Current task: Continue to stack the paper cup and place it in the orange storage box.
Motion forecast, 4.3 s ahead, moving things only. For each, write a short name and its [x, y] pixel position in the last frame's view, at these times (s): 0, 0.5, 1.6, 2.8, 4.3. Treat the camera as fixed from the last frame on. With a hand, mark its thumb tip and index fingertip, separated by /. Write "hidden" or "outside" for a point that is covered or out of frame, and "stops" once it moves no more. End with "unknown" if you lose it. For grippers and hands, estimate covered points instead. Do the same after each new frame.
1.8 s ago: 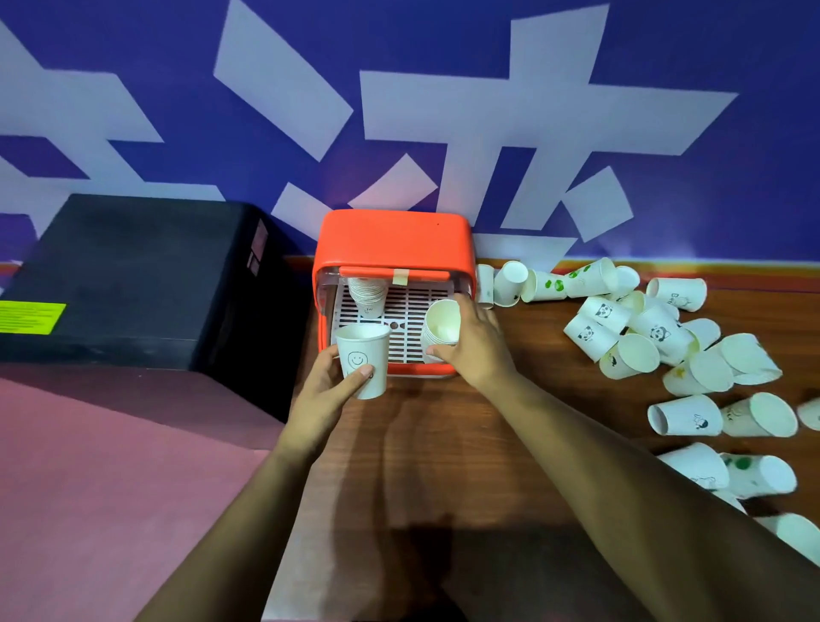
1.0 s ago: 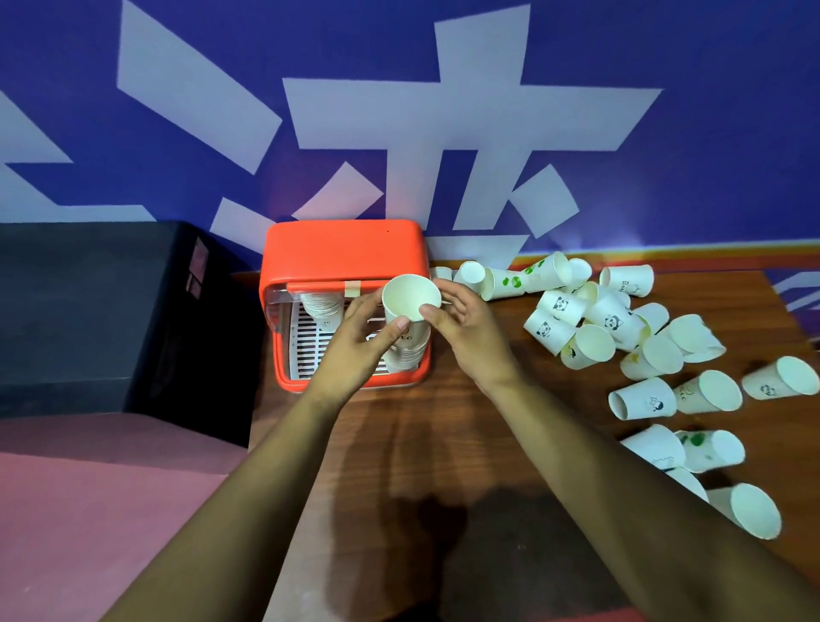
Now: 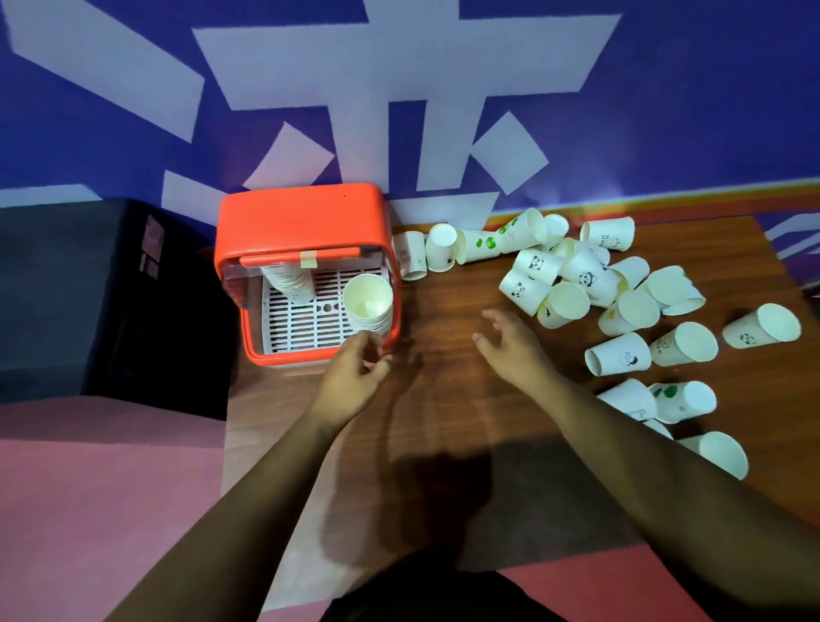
white paper cup with black print: [523, 291] [536, 290] [441, 323] [368, 297] [368, 297]
white paper cup with small print: [562, 305] [568, 303] [503, 311] [419, 330] [285, 312]
left hand: [389, 360]/[385, 352] [519, 305]/[519, 271] [456, 330]/[421, 284] [356, 314]/[332, 275] [274, 332]/[265, 301]
right hand: [475, 335]/[483, 312] [578, 329]/[581, 311] [513, 316]/[522, 315] [419, 336]/[434, 300] [281, 334]/[290, 298]

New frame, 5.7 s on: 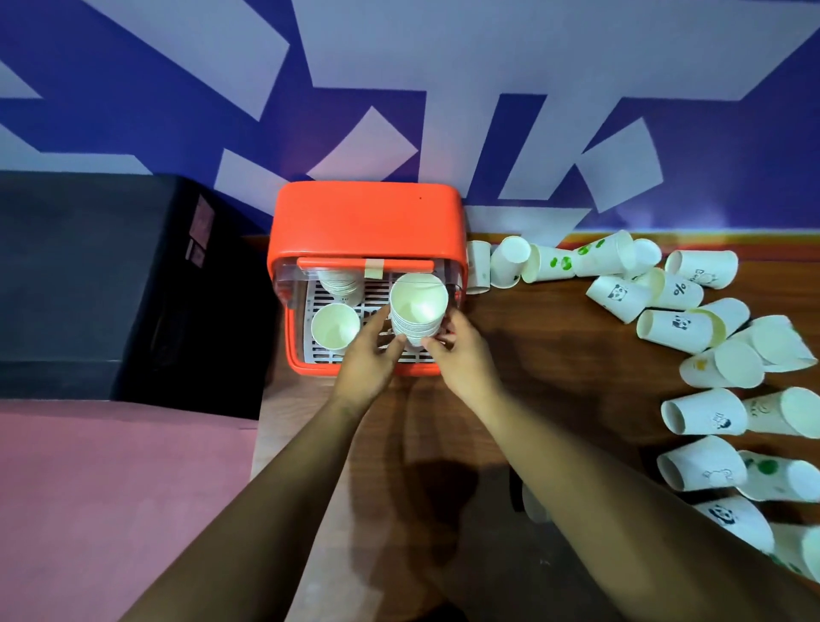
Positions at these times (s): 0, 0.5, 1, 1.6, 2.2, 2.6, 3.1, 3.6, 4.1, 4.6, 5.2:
stack of nested paper cups: [418, 312] [417, 284] stops
paper cup with bold panda print: [665, 571] [665, 571] [665, 571] [665, 571] [664, 534] [765, 498] [761, 467] [684, 429] [335, 403] [217, 394] [248, 336]
paper cup with dark logo: [703, 414] [703, 414] [703, 414] [703, 414] [703, 414] [703, 414] [698, 412] [633, 392] [435, 340] [340, 323] [345, 335]
left hand: [400, 338]/[398, 307] [410, 297]/[402, 290] [407, 307]/[396, 290] [512, 432]/[510, 426] [544, 462]/[535, 444] [609, 415]/[567, 381] [635, 416]/[572, 378] [583, 398]/[553, 364] [337, 385]/[308, 357] [258, 385]/[235, 354] [287, 348]/[258, 314]
right hand: [426, 344]/[432, 313] [417, 301]/[424, 288] [423, 314]/[430, 294] [588, 445]/[592, 425] [564, 474]/[569, 452] [622, 448]/[621, 432] [723, 415]/[739, 421] [665, 390]/[664, 390] [439, 358]/[462, 314] [322, 348]/[349, 298] [338, 360]/[358, 306]

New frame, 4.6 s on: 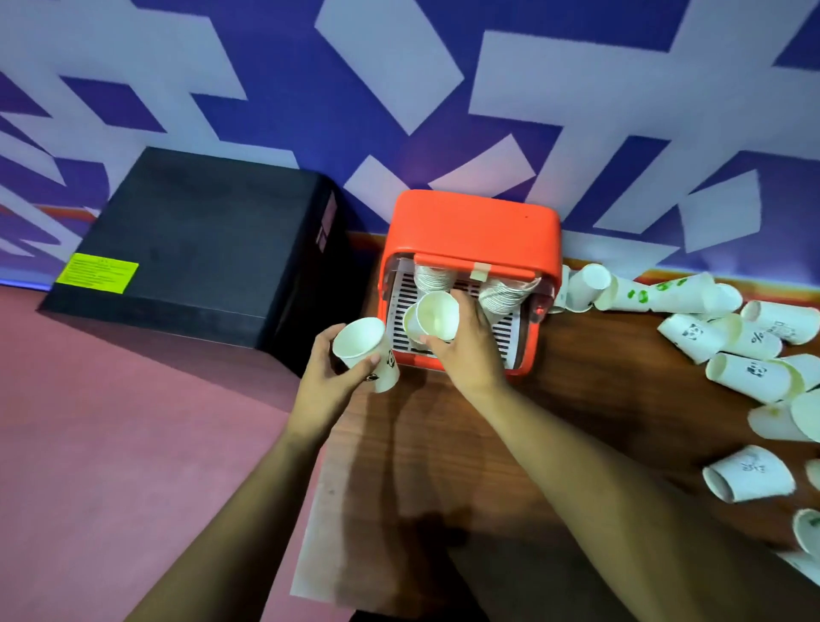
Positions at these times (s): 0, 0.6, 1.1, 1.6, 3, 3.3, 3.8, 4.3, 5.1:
paper cup with bold panda print: [368, 353] [387, 317] [426, 329] [423, 320] [407, 320] [407, 320] [407, 320] [407, 320] hidden
paper cup with line drawing: [748, 475] [748, 475] [748, 475] [748, 475] [721, 445] [728, 409] [685, 391] [520, 334] [364, 316]
paper cup with yellow print: [785, 419] [785, 419] [785, 419] [785, 419] [785, 419] [790, 418] [756, 422] [579, 337] [426, 319]
left hand: [378, 357]/[353, 329] [398, 330]/[375, 297] [433, 354]/[414, 307] [413, 339]/[411, 305] [775, 447]/[720, 420] [762, 420]/[729, 392] [711, 404]/[680, 366] [546, 350]/[506, 306] [379, 326]/[344, 296]
right hand: [421, 337]/[450, 296] [427, 351]/[449, 306] [451, 325]/[449, 313] [439, 338]/[442, 309] [771, 444]/[758, 434] [817, 423]/outside [783, 433]/outside [596, 363]/[627, 326] [416, 342]/[438, 293]

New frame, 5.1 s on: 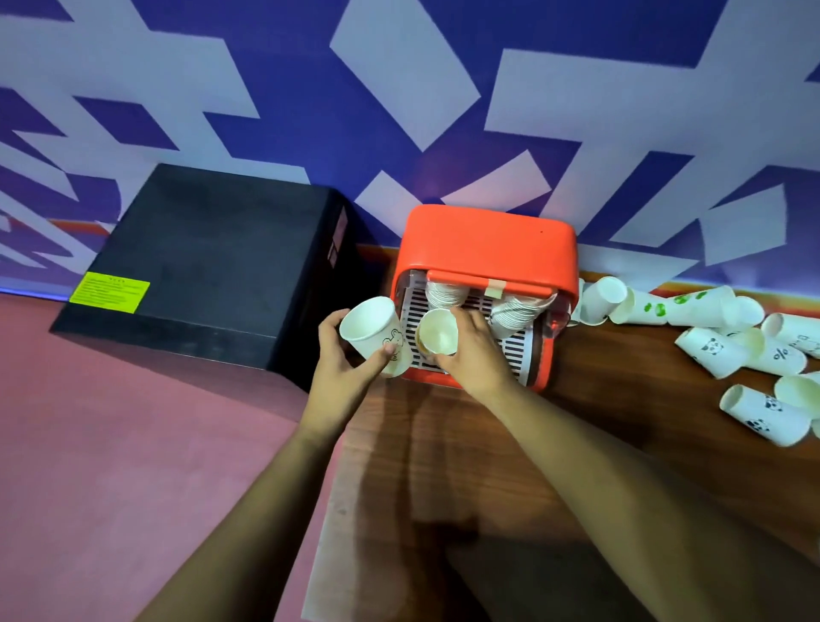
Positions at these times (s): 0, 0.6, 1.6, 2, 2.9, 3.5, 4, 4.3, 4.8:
paper cup with line drawing: [377, 335] [436, 318] [442, 334] stops
paper cup with small black motif: [600, 299] [600, 299] [600, 299] [600, 299] [609, 296] [611, 330] [632, 366] [575, 383] [390, 358]
paper cup with green spots: [642, 308] [642, 308] [642, 308] [642, 308] [633, 306] [629, 337] [672, 392] [617, 386] [479, 327]
left hand: [393, 347]/[356, 314] [444, 344]/[426, 294] [427, 344]/[426, 318] [434, 364]/[426, 342] [627, 310]/[614, 276] [628, 336]/[617, 298] [655, 393]/[606, 353] [591, 411]/[561, 354] [401, 364]/[371, 317]
right hand: [429, 359]/[450, 309] [456, 327]/[461, 301] [445, 355]/[458, 325] [484, 369]/[488, 350] [659, 334]/[664, 298] [646, 358]/[648, 323] [688, 402]/[702, 380] [633, 402]/[646, 370] [472, 354]/[498, 314]

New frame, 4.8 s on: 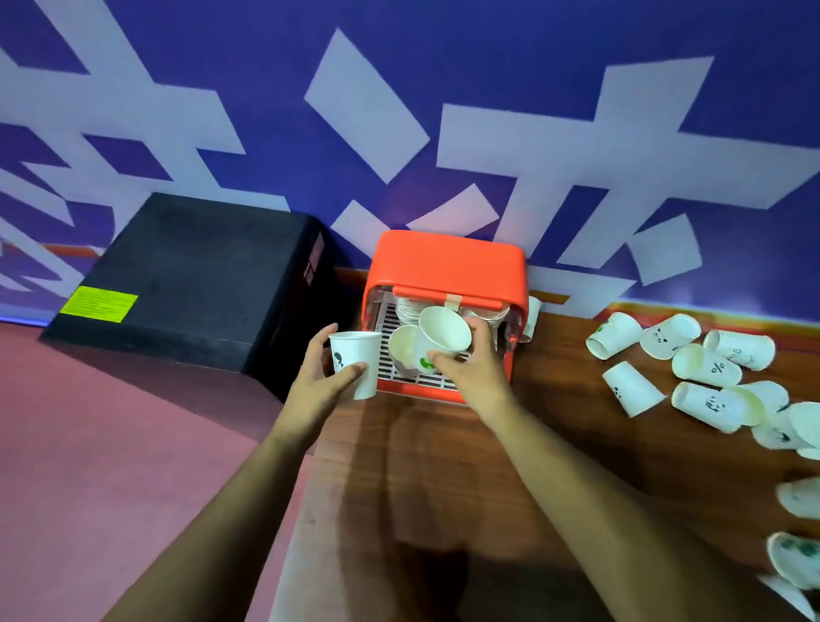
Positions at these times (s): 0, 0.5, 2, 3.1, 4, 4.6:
paper cup with small black motif: [356, 363] [346, 340] [404, 341] stops
paper cup with green spots: [441, 339] [415, 342] hidden hidden hidden hidden
paper cup with panda face: [633, 389] [633, 389] [633, 389] [564, 419] [562, 409] [475, 409]
paper cup with panda face: [707, 405] [707, 405] [707, 405] [707, 405] [666, 422] [562, 391]
left hand: [365, 367]/[341, 327] [350, 350]/[334, 317] [395, 350]/[393, 328] [604, 440]/[586, 401] [623, 406]/[603, 380] [513, 397]/[497, 383]
right hand: [431, 360]/[455, 325] [404, 360]/[427, 329] [413, 360]/[421, 332] [631, 396]/[596, 407] [666, 429]/[684, 407] [580, 382]/[579, 372]

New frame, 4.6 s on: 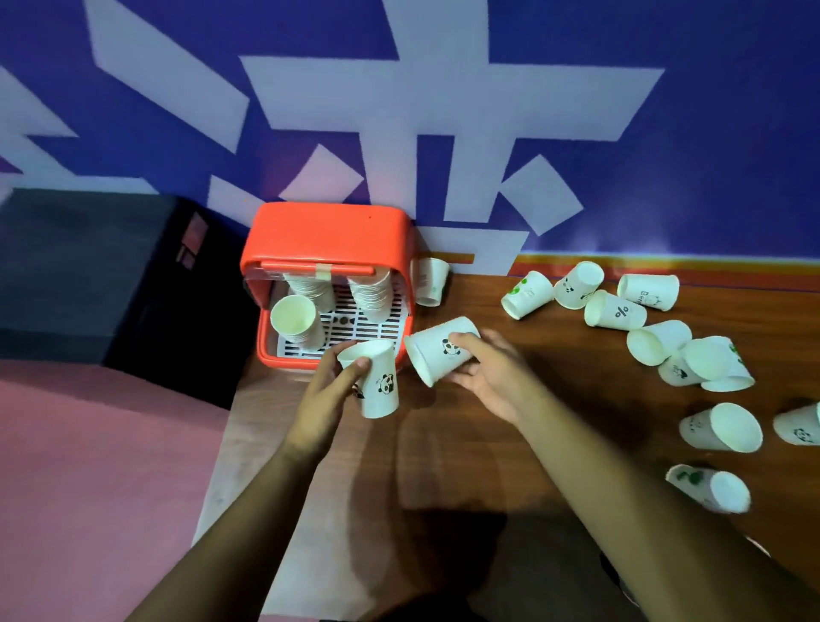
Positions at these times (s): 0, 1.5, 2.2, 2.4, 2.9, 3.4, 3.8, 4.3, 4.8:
paper cup with panda face: [372, 377] [263, 305] [286, 312] [283, 312] hidden hidden hidden hidden hidden
paper cup with panda face: [442, 350] [351, 330] [335, 314] [321, 310] [300, 301] [296, 310] [297, 307] [299, 319] [299, 320]
left hand: [365, 361]/[366, 348] [280, 332]/[261, 292] [300, 334]/[287, 298] [295, 336]/[282, 294] [272, 314]/[274, 291] [271, 322]/[277, 297] [275, 317]/[284, 300] [276, 331]/[280, 307] [334, 372]/[336, 370]
right hand: [448, 339]/[456, 329] [332, 339]/[357, 312] [319, 335]/[349, 295] [305, 335]/[339, 290] [287, 330]/[310, 284] [284, 335]/[312, 298] [282, 326]/[308, 297] [289, 339]/[317, 303] [446, 369]/[465, 343]

